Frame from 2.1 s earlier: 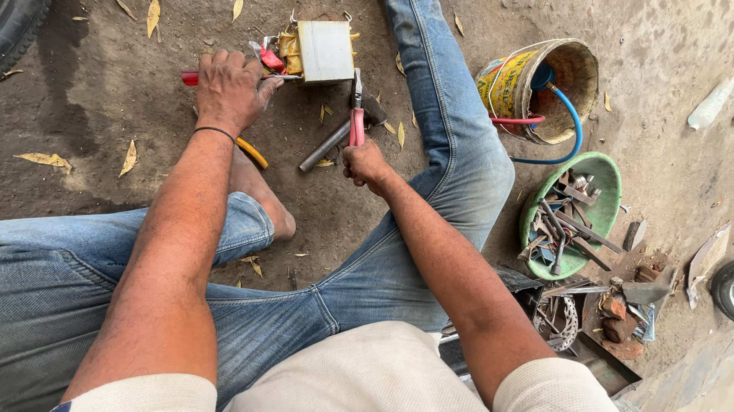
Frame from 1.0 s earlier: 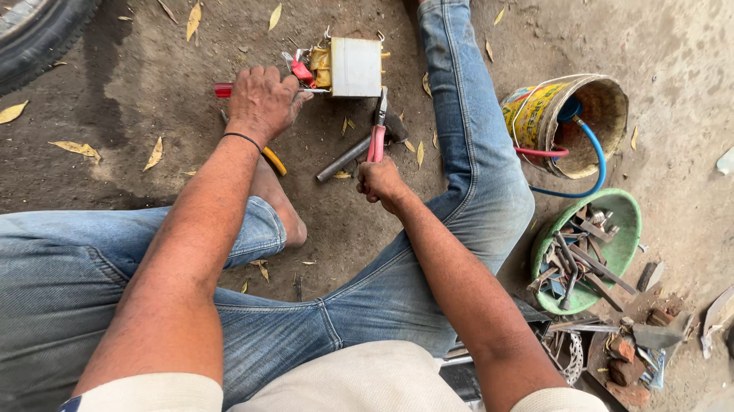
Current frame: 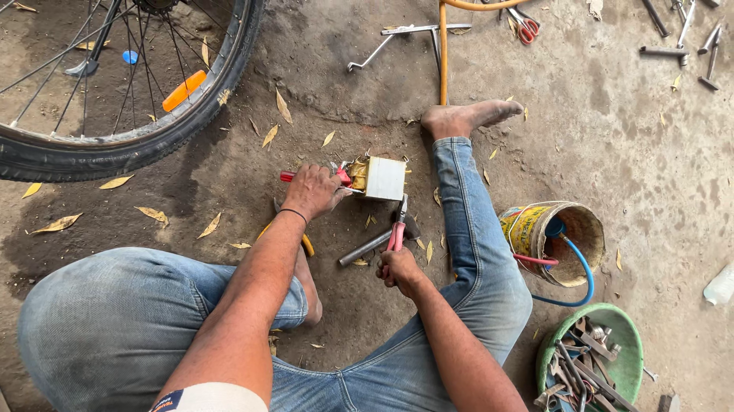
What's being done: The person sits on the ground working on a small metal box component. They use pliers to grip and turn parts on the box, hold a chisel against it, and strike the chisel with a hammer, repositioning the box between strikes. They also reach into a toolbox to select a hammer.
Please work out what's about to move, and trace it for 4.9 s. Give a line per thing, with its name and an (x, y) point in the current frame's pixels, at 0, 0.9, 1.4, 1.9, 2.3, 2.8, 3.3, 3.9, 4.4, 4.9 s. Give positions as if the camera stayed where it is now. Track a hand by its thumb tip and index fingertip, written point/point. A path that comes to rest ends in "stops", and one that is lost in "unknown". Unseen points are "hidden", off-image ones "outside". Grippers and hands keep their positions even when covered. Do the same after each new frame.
pink-handled pliers: (398, 229) (394, 228) (392, 224) (390, 221) (391, 225) (393, 230) (386, 238) (399, 233) (392, 237) (398, 235)
red-handled screwdriver: (318, 183) (316, 184) (318, 187) (327, 189) (323, 186) (327, 192) (327, 198) (324, 195) stops
left hand: (347, 194)/(334, 184) (346, 194)/(327, 182) (329, 196)/(326, 177) (317, 190)/(322, 184) (322, 190)/(329, 180) (333, 192)/(321, 185) (332, 200)/(316, 198) (335, 199)/(317, 194) (339, 195)/(323, 188) (341, 198)/(328, 186)
right hand: (382, 258)/(383, 256) (378, 256)/(380, 257) (373, 250)/(376, 253) (371, 247)/(373, 248) (372, 247)/(370, 251) (373, 260)/(374, 262) (366, 270)/(368, 272) (387, 263)/(391, 252) (374, 265)/(379, 251) (383, 262)/(385, 257)

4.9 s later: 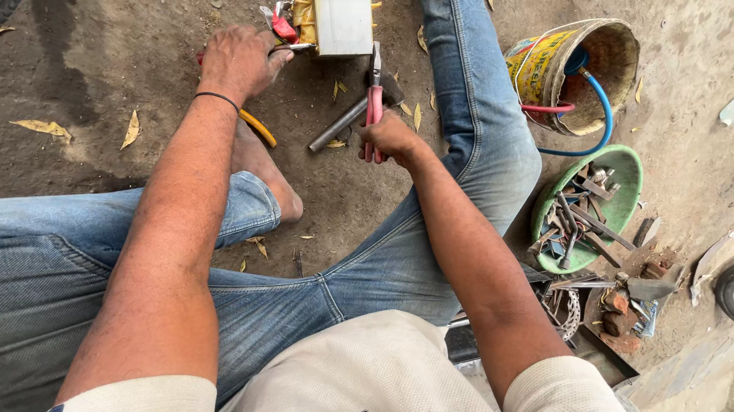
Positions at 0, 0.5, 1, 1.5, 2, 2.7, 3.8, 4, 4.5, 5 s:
small metal transformer box with yellow ends: (341, 26) (341, 26) (341, 26) (340, 3) (358, 13) (446, 30) stops
pink-handled pliers: (375, 97) (363, 94) (357, 89) (345, 90) (354, 74) (359, 70) (360, 68) (358, 70) (345, 123) (355, 67)
red-handled screwdriver: (255, 53) (279, 69) (306, 112) stops
left hand: (292, 56)/(272, 41) (285, 80)/(276, 69) (307, 81)/(293, 68) (303, 41)/(284, 38) (315, 53)/(303, 38) outside outside outside (433, 30)/outside (304, 72)/outside
right hand: (360, 133)/(363, 127) (344, 131)/(346, 126) (341, 124)/(342, 123) (326, 123)/(325, 125) (335, 103)/(341, 108) (339, 98)/(348, 111) (336, 94)/(351, 105) (334, 97)/(349, 110) (328, 93)/(334, 103) (335, 93)/(345, 111)

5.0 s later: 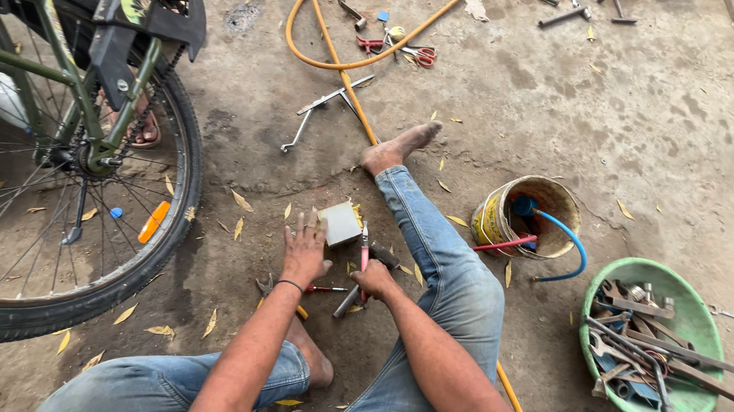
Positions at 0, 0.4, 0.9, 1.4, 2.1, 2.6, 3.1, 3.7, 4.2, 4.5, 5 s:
small metal transformer box with yellow ends: (338, 223) (331, 219) (321, 212) (327, 218) (321, 217) (325, 216) (330, 211) (330, 213) (332, 215) (324, 210) (309, 191)
pink-handled pliers: (365, 254) (368, 254) (358, 262) (359, 254) (361, 253) (362, 257) (345, 266) (352, 269) (354, 274) (349, 281) (352, 288)
left hand: (328, 265)/(322, 218) (335, 255)/(333, 213) (311, 237)/(321, 220) (324, 251)/(306, 239) (326, 250)/(307, 242) (324, 250)/(307, 242) (321, 251)/(306, 244) (315, 252)/(304, 246) (318, 251)/(304, 244) (328, 253)/(305, 247) (324, 256)/(306, 250)
right hand: (353, 275)/(363, 287) (358, 276)/(368, 287) (346, 282)/(359, 291) (343, 275)/(357, 272) (344, 273)/(353, 276) (343, 276)/(354, 275) (336, 282)/(350, 280) (335, 282)/(348, 286) (340, 296)/(345, 302) (337, 304)/(338, 306) (343, 310)/(347, 310)

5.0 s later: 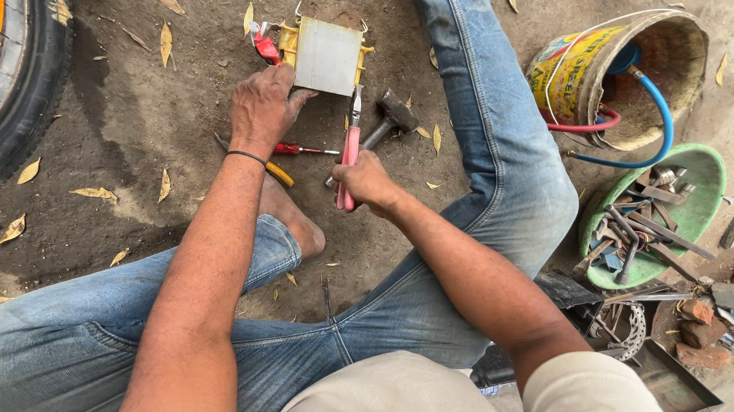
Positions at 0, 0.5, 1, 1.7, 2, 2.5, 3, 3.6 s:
left hand: (312, 95)/(285, 82) (315, 89)/(286, 77) (311, 86)/(286, 76) (309, 87)/(287, 75) (305, 86)/(286, 73) (305, 87)/(288, 74) (304, 92)/(285, 89) (289, 89)/(276, 80)
right hand: (338, 172)/(342, 168) (341, 158)/(343, 161) (343, 157)/(343, 157) (337, 164)/(345, 151) (343, 163)/(348, 145) (340, 163)/(350, 140) (345, 168)/(351, 155) (346, 167)/(352, 142)

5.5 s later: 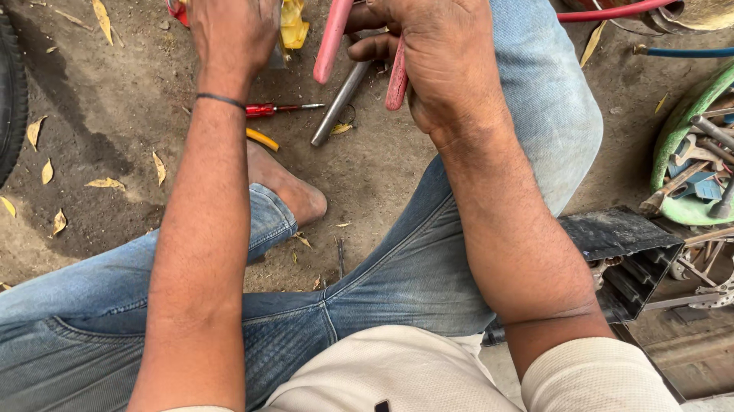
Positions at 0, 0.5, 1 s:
small metal transformer box with yellow ends: (281, 27) (200, 35) (206, 41)
pink-handled pliers: (358, 23) (355, 25) (342, 37)
left hand: outside/(251, 1) outside (137, 7)/(150, 8)
right hand: outside outside (357, 11)/outside

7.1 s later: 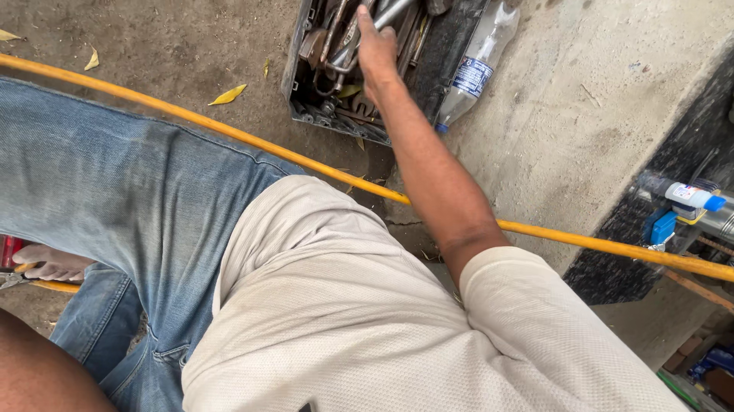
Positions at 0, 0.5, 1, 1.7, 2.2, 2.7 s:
dark steel chisel: hidden hidden hidden (412, 51) outside outside
right hand: (368, 10)/(372, 29) (398, 21)/(400, 33) (398, 58)/(417, 58) (394, 23)/(389, 41) outside outside

